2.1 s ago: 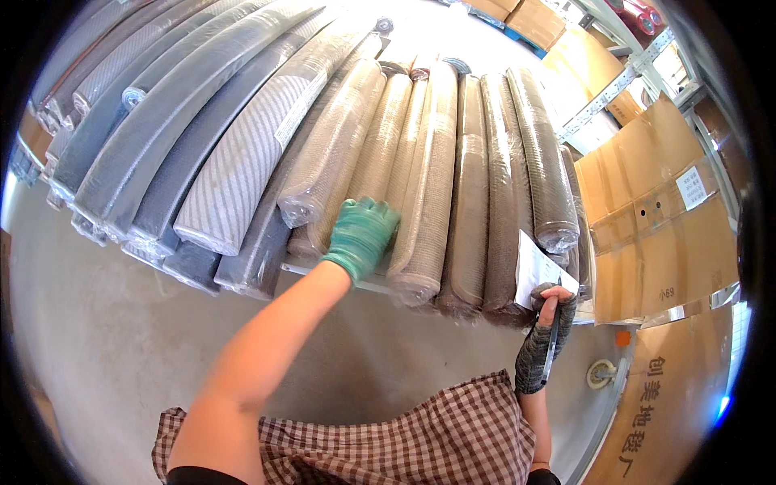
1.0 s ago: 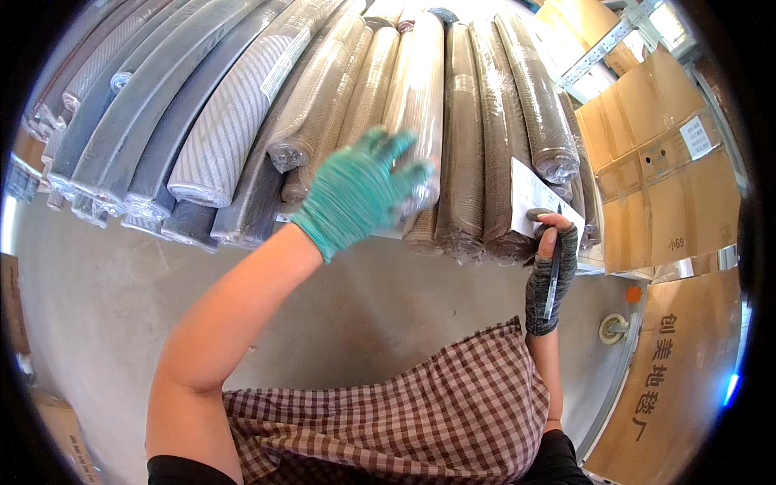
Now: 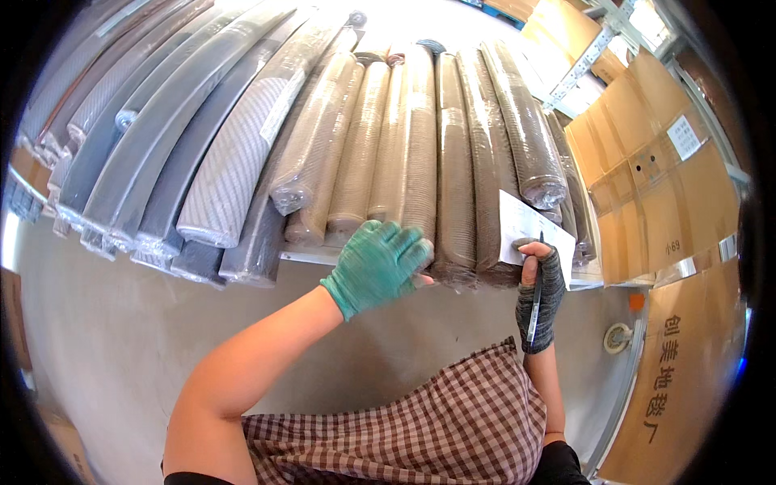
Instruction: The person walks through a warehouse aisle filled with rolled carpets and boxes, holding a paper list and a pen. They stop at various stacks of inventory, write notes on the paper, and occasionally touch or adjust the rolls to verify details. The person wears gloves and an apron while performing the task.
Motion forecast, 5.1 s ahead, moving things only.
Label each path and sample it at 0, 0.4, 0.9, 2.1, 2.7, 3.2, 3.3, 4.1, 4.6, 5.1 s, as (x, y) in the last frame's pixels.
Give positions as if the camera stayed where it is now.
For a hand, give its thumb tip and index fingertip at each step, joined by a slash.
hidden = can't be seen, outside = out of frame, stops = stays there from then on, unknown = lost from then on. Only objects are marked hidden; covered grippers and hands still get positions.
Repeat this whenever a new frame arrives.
white paper list: (531, 233) (533, 229) (518, 229) (507, 230) stops
clear pen with black tip: (536, 291) (553, 285) (571, 254) (561, 251) (562, 250) (563, 251) (562, 252) (567, 251) (568, 250) (564, 257)
left hand: (417, 269)/(432, 250) (496, 271)/(508, 248) (500, 286)/(517, 260) (496, 298)/(505, 283) (500, 299)/(507, 283) (499, 298)/(507, 282) (499, 297)/(506, 282) (501, 298)/(509, 280) (500, 296)/(513, 273) (497, 303)/(506, 282)
right hand: (529, 253)/(524, 250) (546, 255)/(530, 248) (552, 232)/(542, 228) (521, 239)/(527, 243) (522, 240)/(527, 245) (524, 241)/(528, 244) (522, 243)/(526, 247) (531, 239)/(535, 244) (531, 241)/(536, 243) (526, 246)/(531, 252)

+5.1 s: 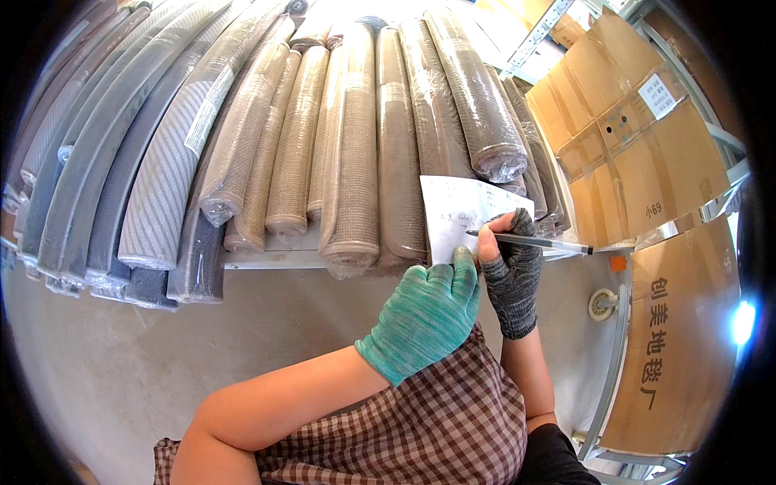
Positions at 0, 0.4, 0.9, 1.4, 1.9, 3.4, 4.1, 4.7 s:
white paper list: (461, 213) (460, 213) (462, 213) (462, 214) (462, 214) (466, 215) (473, 221) (532, 218)
clear pen with black tip: (530, 240) (526, 241) (530, 242) (530, 240) (534, 241) (535, 239) (555, 254) (606, 267)
left hand: (455, 297)/(463, 274) (456, 295)/(464, 274) (458, 295)/(465, 273) (457, 294)/(464, 274) (457, 295)/(464, 273) (449, 304)/(459, 267) (452, 300)/(459, 260) (501, 335)/(503, 300)
right hand: (483, 231)/(490, 236) (475, 232)/(485, 237) (479, 232)/(489, 236) (481, 232)/(489, 236) (489, 230)/(495, 235) (489, 227)/(497, 232) (554, 225)/(552, 224) (580, 254)/(592, 257)

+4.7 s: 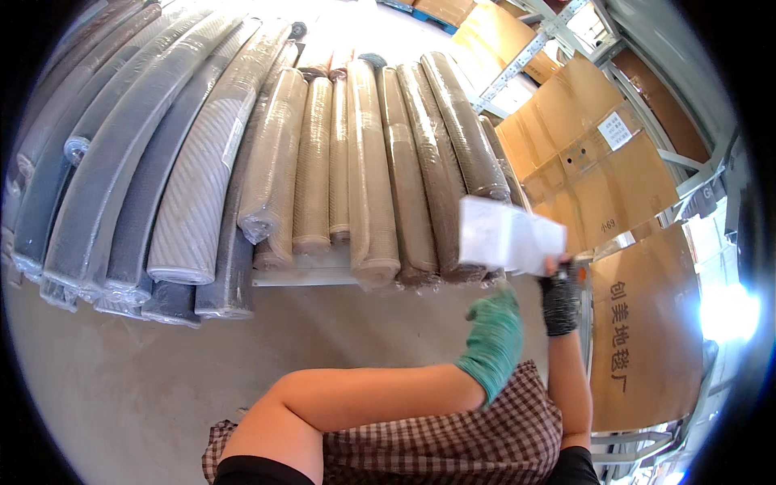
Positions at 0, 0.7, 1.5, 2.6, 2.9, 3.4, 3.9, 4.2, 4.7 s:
white paper list: (509, 236) (574, 244) (572, 256) (569, 250) (568, 250) (542, 247) (504, 279) (526, 279) (527, 277)
clear pen with black tip: (570, 269) (564, 282) (560, 290) (584, 300) (587, 299) (574, 290) (532, 295) (544, 299) (552, 303)
dark brown ribbed carpet roll in plastic: (466, 127) (466, 127) (466, 127) (469, 138) (472, 138) (468, 146) stops
left hand: (498, 324)/(497, 298) (471, 357)/(472, 351) (491, 242)/(523, 199) (485, 158)/(455, 133) (482, 163)/(460, 116) (506, 201)/(515, 173) (514, 310)/(524, 297) (515, 265)/(521, 255) (504, 243)/(507, 233)
right hand: (549, 262)/(559, 263) (591, 281)/(594, 286) (553, 275)/(553, 270) (579, 278)/(577, 277) (582, 277)/(581, 276) (566, 275)/(569, 274) (527, 285)/(532, 286) (542, 289)/(546, 292) (549, 292)/(551, 293)

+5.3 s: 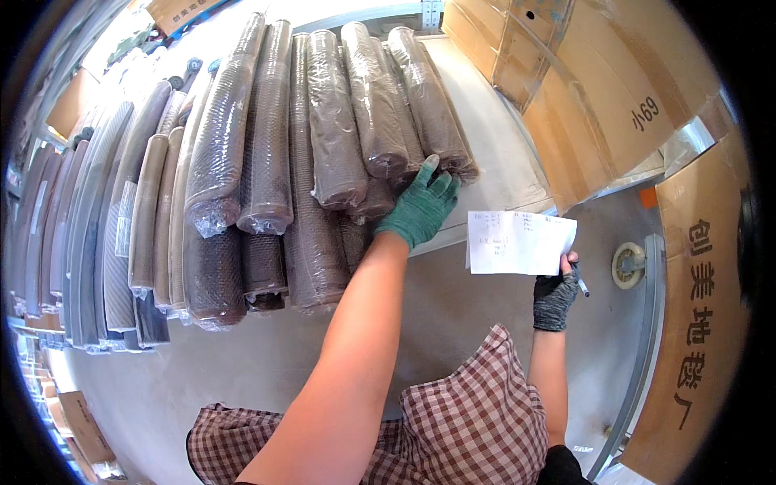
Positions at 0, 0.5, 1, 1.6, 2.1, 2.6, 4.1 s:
white paper list: (519, 244) (486, 234) (469, 224) (452, 214) stops
clear pen with black tip: (580, 283) (545, 257) (516, 242) (493, 208) stops
left hand: (442, 207)/(452, 190) (468, 289)/(484, 265) (433, 283)/(441, 252) (453, 259)/(459, 232) (465, 263)/(463, 234) stops
right hand: (564, 257)/(569, 257) (536, 245)/(542, 246) (512, 227)/(523, 227) (476, 203)/(469, 205) (470, 211)/(471, 209) (467, 215)/(470, 216) (468, 216)/(472, 217)

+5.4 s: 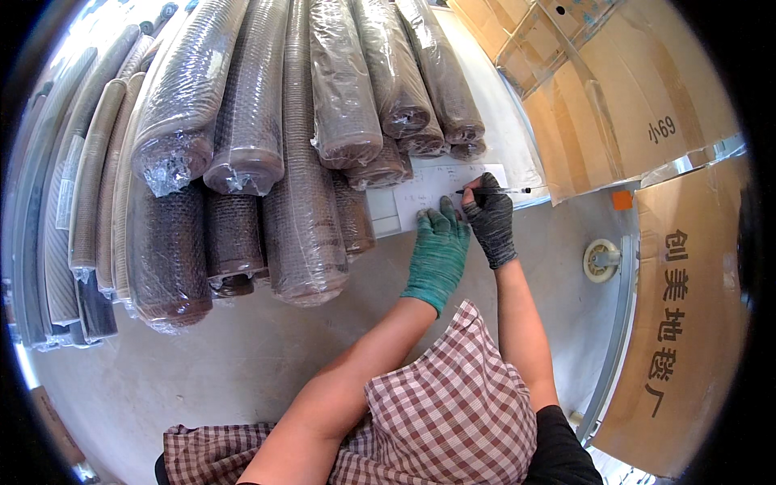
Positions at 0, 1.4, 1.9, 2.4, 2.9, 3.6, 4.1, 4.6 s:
clear pen with black tip: (493, 190) (512, 190) (498, 194) (505, 190) (496, 191) (500, 191) stops
left hand: (453, 237)/(454, 212) (450, 239)/(452, 212) (451, 239)/(455, 212) (451, 238)/(458, 210) (462, 237)/(471, 207) (462, 240)/(468, 215) stops
right hand: (465, 189)/(470, 191) (485, 183)/(485, 184) (468, 197)/(474, 193) (476, 189)/(480, 190) stops

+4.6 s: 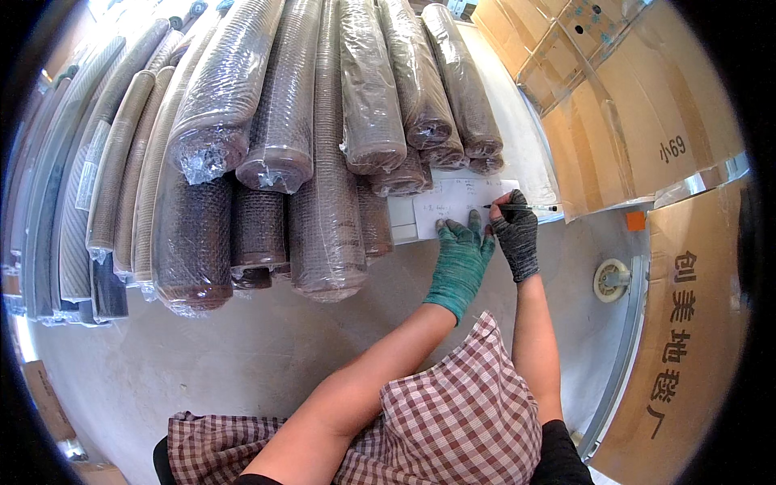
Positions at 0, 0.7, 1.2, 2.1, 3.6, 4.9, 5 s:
white paper list: (461, 202) (463, 202) (465, 201) (568, 224) hidden hidden hidden
clear pen with black tip: (521, 207) (521, 206) (525, 225) (644, 228) hidden hidden hidden
right hand: (493, 207)/(497, 208) (494, 206)/(499, 206) (528, 201)/(534, 203) (621, 214)/(610, 185) unknown

